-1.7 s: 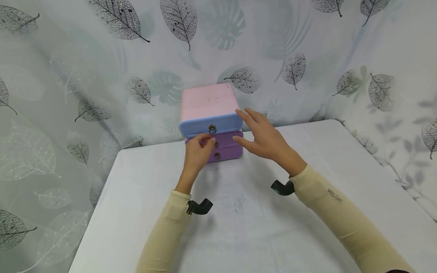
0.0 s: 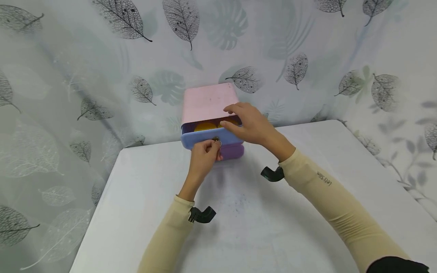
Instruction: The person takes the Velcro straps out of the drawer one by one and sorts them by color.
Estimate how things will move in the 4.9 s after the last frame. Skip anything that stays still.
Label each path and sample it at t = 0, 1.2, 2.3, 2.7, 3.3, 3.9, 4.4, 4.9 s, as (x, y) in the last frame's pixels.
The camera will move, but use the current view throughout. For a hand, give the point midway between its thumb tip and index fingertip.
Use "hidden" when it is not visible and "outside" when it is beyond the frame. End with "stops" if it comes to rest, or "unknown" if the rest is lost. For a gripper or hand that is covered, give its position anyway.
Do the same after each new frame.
blue drawer: (213, 136) (216, 149) stops
small yellow Velcro roll: (229, 122) (229, 122) (230, 145) (232, 136) (254, 129) (266, 134) (264, 139) (261, 144)
left hand: (222, 148) (224, 173) (224, 178) (224, 180) stops
right hand: (226, 119) (228, 141) (230, 148) (233, 138) (254, 132) (266, 135) (264, 140) (263, 145)

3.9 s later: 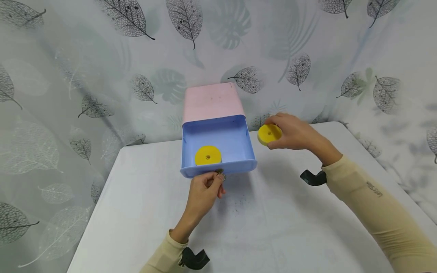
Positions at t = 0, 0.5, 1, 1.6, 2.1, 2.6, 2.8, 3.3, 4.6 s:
small yellow Velcro roll: (269, 134) (267, 139) (264, 144) (261, 155) (261, 158) stops
right hand: (269, 136) (266, 140) (265, 145) (264, 156) (263, 159) (263, 144) (261, 136) (246, 131) (211, 155)

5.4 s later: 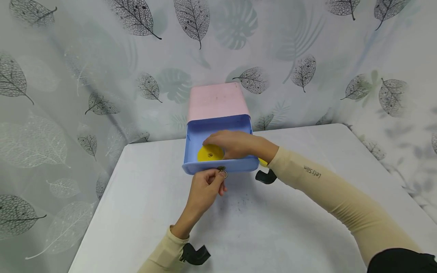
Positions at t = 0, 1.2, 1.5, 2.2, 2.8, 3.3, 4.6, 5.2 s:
large yellow Velcro roll: (210, 154) (212, 149) (213, 147) (221, 138) (228, 135) (237, 131) (265, 124) (281, 124)
right hand: (212, 155) (213, 150) (215, 148) (223, 139) (230, 135) (239, 132) (267, 125) (283, 125)

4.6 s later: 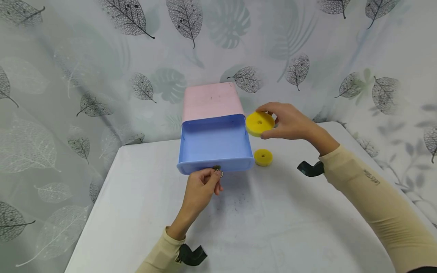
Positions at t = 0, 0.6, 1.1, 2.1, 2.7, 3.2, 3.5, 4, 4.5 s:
blue drawer: (215, 149) (215, 150) (215, 148) (215, 142) (215, 140) (214, 138) (214, 134) (214, 131) (213, 127)
large yellow Velcro roll: (259, 123) (276, 123) (283, 129) (288, 140) (285, 150) (284, 154) (284, 155) (283, 155) (288, 153)
left hand: (222, 180) (222, 179) (222, 177) (221, 167) (222, 161) (221, 155) (221, 150) (221, 143) (221, 139)
right hand: (261, 124) (277, 124) (284, 130) (289, 141) (287, 150) (286, 154) (287, 155) (286, 157) (278, 152)

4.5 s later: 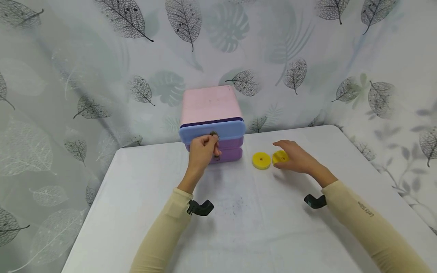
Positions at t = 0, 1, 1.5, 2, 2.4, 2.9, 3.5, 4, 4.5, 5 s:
purple drawer: (221, 143) (221, 143) (221, 143) (221, 143) (213, 143) (213, 146) (213, 152) (213, 156) (214, 160) (214, 163)
left hand: (220, 142) (219, 135) (217, 145) (217, 151) (220, 151) (219, 154) (219, 163) (219, 170) (220, 177) (221, 182)
right hand: (276, 155) (250, 152) (241, 147) (234, 144) (230, 143) (229, 142) (227, 142) (228, 140) (228, 145) (227, 155)

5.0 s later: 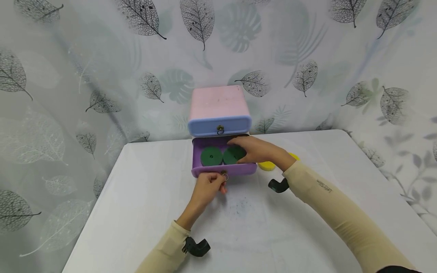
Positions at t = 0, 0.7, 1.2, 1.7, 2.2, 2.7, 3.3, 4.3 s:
large green Velcro roll: (234, 155) (234, 155) (235, 153) (236, 149) (238, 148) (242, 147) (249, 146) (262, 144)
right hand: (234, 154) (235, 158) (235, 154) (236, 151) (237, 149) (241, 149) (247, 147) (259, 145)

